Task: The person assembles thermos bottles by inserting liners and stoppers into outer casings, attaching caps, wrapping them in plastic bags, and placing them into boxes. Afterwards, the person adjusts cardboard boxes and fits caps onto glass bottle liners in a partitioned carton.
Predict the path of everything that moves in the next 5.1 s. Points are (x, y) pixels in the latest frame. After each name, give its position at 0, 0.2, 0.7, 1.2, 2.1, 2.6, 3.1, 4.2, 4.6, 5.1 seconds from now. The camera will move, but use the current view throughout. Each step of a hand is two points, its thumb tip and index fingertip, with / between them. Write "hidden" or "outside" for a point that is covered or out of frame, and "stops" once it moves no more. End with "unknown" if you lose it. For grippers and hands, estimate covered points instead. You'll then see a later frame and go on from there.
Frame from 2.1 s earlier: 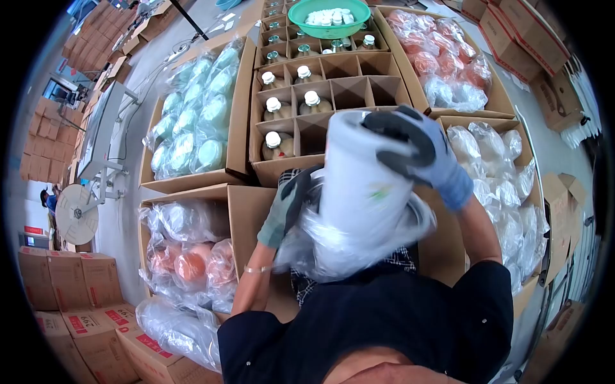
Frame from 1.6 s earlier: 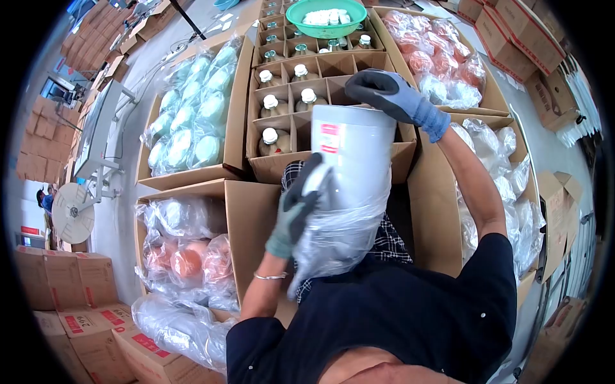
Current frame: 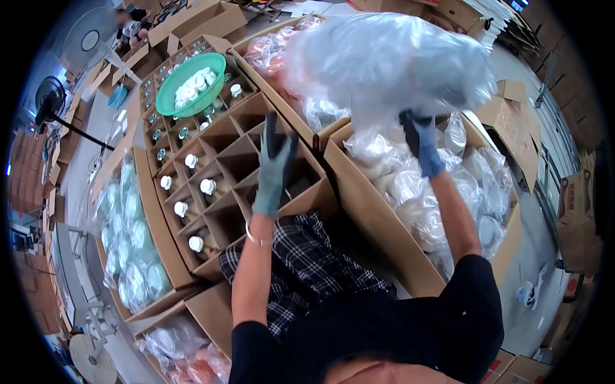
gray thermos in plastic bag: (394, 65) (376, 42) (376, 67) (352, 75) stops
mint green thermos casing in plastic bag: (159, 280) (159, 280) (159, 280) (159, 280) (159, 280) (172, 277) (169, 273) (241, 280) (242, 276) (247, 269)
left hand: (285, 142)/(268, 119) (251, 196)/(234, 174) (220, 219)/(206, 202) (226, 225)/(213, 210) (148, 292)/(132, 284) (144, 288)/(130, 282) (138, 288)/(132, 283) (140, 256)/(150, 237) (159, 240)/(177, 233) (151, 274)/(146, 258)
right hand: (401, 114)/(402, 108) (395, 66)/(398, 62) (399, 76)/(404, 71) (366, 74)/(366, 67) (145, 277)/(143, 277) (161, 290)/(163, 285) (156, 293)/(156, 292) (247, 270)/(240, 243) (191, 247)/(172, 234) (201, 210)/(186, 196)

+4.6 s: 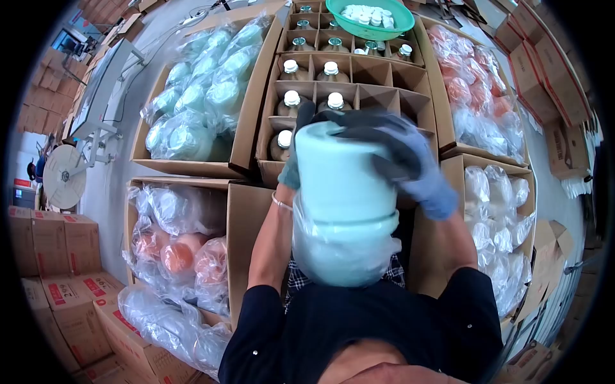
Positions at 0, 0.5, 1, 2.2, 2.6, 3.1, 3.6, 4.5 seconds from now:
mint green thermos base cap: (341, 137) (339, 129) (331, 74) (235, 94) (244, 147) (262, 96) (345, 135) (335, 136)
silver glass liner with white stopper: (335, 105) (335, 105) hidden (329, 60) (343, 154) (347, 152) hidden hidden
left hand: (307, 110)/(338, 120) (275, 136)/(273, 114) (322, 87)/(302, 64) (302, 113)/(312, 99) (299, 165)/(306, 147) (250, 120)/(238, 102) (320, 143)/(330, 119) (287, 99)/(338, 112)
right hand: (384, 151)/(372, 121) (382, 123)/(375, 99) (366, 58)/(341, 57) (379, 63)/(391, 11) (371, 148)/(346, 121) (356, 132)/(337, 125) (389, 122)/(364, 114) (367, 124)/(368, 124)

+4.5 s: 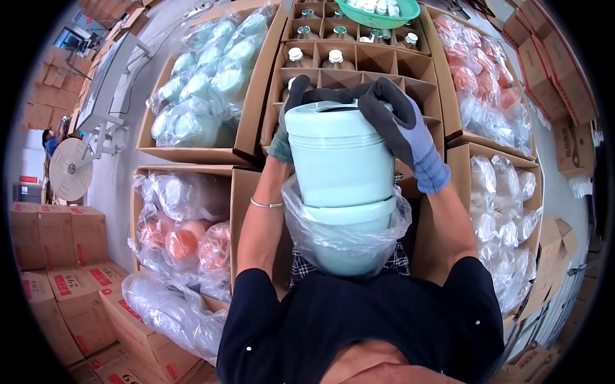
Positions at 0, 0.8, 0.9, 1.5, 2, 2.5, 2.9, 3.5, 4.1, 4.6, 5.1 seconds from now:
mint green thermos casing in plastic bag: (345, 197) (346, 208) (348, 205) (352, 209) (377, 216) (371, 212) (359, 248) (344, 216) (342, 201) (195, 196) (184, 216)
mint green thermos base cap: (335, 115) (348, 135) (351, 130) (348, 137) (416, 163) (399, 144) (372, 215) (358, 133) (347, 111) (281, 130) hidden
left hand: (287, 79)/(338, 91) (303, 144)/(300, 121) (300, 105)/(324, 113) (303, 135)/(306, 113) (400, 268)/(405, 220) (381, 251)/(377, 206) (315, 205)/(328, 185) (303, 229)/(306, 199) (262, 155)/(248, 133) (215, 256)/(202, 240) (214, 233)/(212, 228)
right hand: (367, 103)/(369, 105) (384, 119)/(365, 121) (396, 119)/(378, 118) (376, 119)/(360, 118) (392, 138)/(415, 131) (405, 146)/(394, 122) (381, 256)/(356, 234) (397, 125)/(378, 117) (373, 124)/(375, 99) (237, 106)/(222, 105) (237, 219)/(230, 218)

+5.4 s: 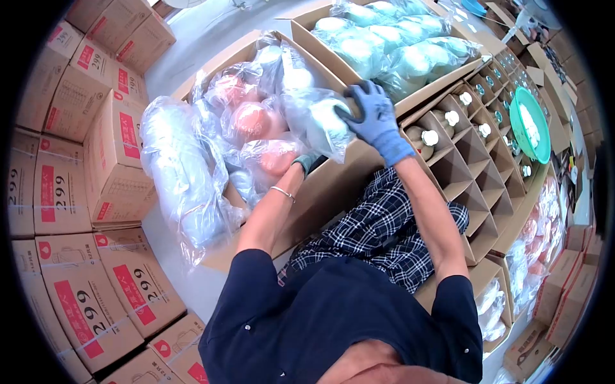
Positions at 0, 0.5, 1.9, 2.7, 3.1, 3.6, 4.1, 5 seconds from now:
gray thermos casing in plastic bag: (299, 82) (299, 82) (415, 209) (441, 213) (432, 219) stops
gray thermos base cap: hidden hidden (468, 161) (495, 168) (506, 139) (452, 84) (416, 83) (455, 110)
silver glass liner with white stopper: (421, 141) (421, 141) (421, 141) (421, 141) (421, 141) (421, 142) (468, 114) (467, 173)
left hand: (336, 129)/(339, 133) (308, 111)/(312, 119) (456, 92)/(463, 93) (469, 117)/(473, 121) (503, 137)/(494, 114) (448, 93)/(439, 76) (443, 108)/(448, 107) (439, 114)/(454, 120)
right hand: (338, 111)/(345, 91) (337, 145)/(340, 126) (428, 275)/(438, 259) (517, 186)/(513, 168) (517, 151)/(514, 136) (445, 137)/(447, 129) (514, 131)/(531, 111) (504, 190)/(495, 174)

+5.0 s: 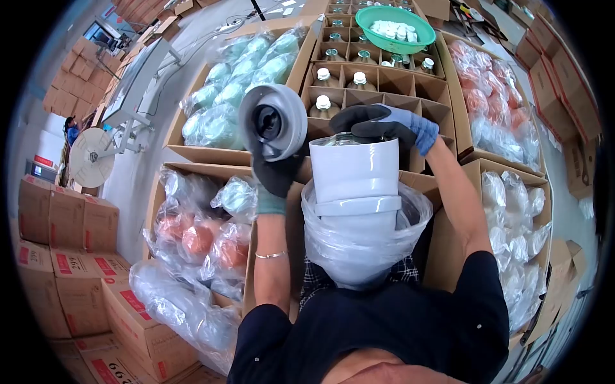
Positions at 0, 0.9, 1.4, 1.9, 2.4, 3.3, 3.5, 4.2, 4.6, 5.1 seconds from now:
gray thermos casing in plastic bag: (357, 209) (357, 204) (361, 242) (366, 213) (346, 211) (297, 200) (218, 144) (247, 125) (246, 132) (246, 126)
gray thermos base cap: (273, 121) (361, 134) (374, 182) (378, 137) (341, 136) (358, 132) hidden hidden hidden hidden
mint green thermos casing in plastic bag: (219, 128) (219, 128) (219, 128) (219, 128) (219, 128) (219, 128) (219, 128) (219, 128) (219, 128) (227, 139)
left hand: (262, 141)/(283, 127) (348, 149)/(355, 119) (332, 164)/(347, 159) (380, 242)/(385, 210) (302, 226)/(305, 190) (266, 225)/(259, 206) (213, 177)/(206, 163) (225, 144)/(222, 142) (218, 138)/(217, 136) (215, 152)/(211, 150)
right hand: (356, 133)/(341, 129) (401, 121)/(368, 122) (400, 223)/(394, 172) (368, 145)/(376, 132) (367, 115)/(356, 116) (339, 109)/(345, 114) (293, 71)/(289, 71) (255, 101)/(247, 78) (254, 138)/(244, 130) (249, 133)/(256, 125)

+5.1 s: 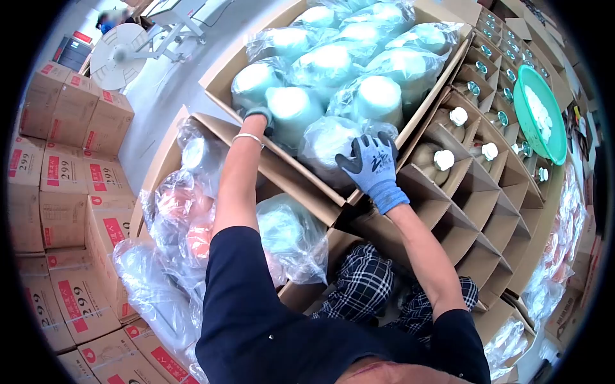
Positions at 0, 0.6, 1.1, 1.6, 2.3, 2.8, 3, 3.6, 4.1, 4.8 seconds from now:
mint green thermos casing in plastic bag: (292, 113) (290, 83) (408, 260) (405, 295) (418, 315) (412, 310) (411, 316) (405, 306) stops
mint green thermos base cap: hidden hidden (527, 196) (469, 282) (488, 324) (494, 305) (504, 318) (431, 146) (404, 163) (371, 257)
silver glass liner with white stopper: (434, 161) (434, 161) (434, 161) (434, 161) (434, 161) (434, 161) (434, 161) (434, 161) (464, 159) (475, 249)
left hand: (269, 128)/(265, 121) (262, 99)/(262, 95) (377, 330)/(393, 316) (388, 275)/(409, 239) (474, 271)/(485, 267) (425, 298)/(431, 260) (455, 354)/(484, 280) (421, 161)/(401, 137) (453, 193)/(453, 174) (407, 286)/(418, 272)
right hand: (341, 156)/(355, 149) (341, 159)/(354, 140) (530, 232)/(510, 201) (436, 360)/(456, 349) (500, 358)/(513, 343) (520, 321)/(530, 282) (510, 328)/(522, 286) (470, 171)/(467, 165) (511, 234)/(532, 207) (503, 337)/(530, 294)

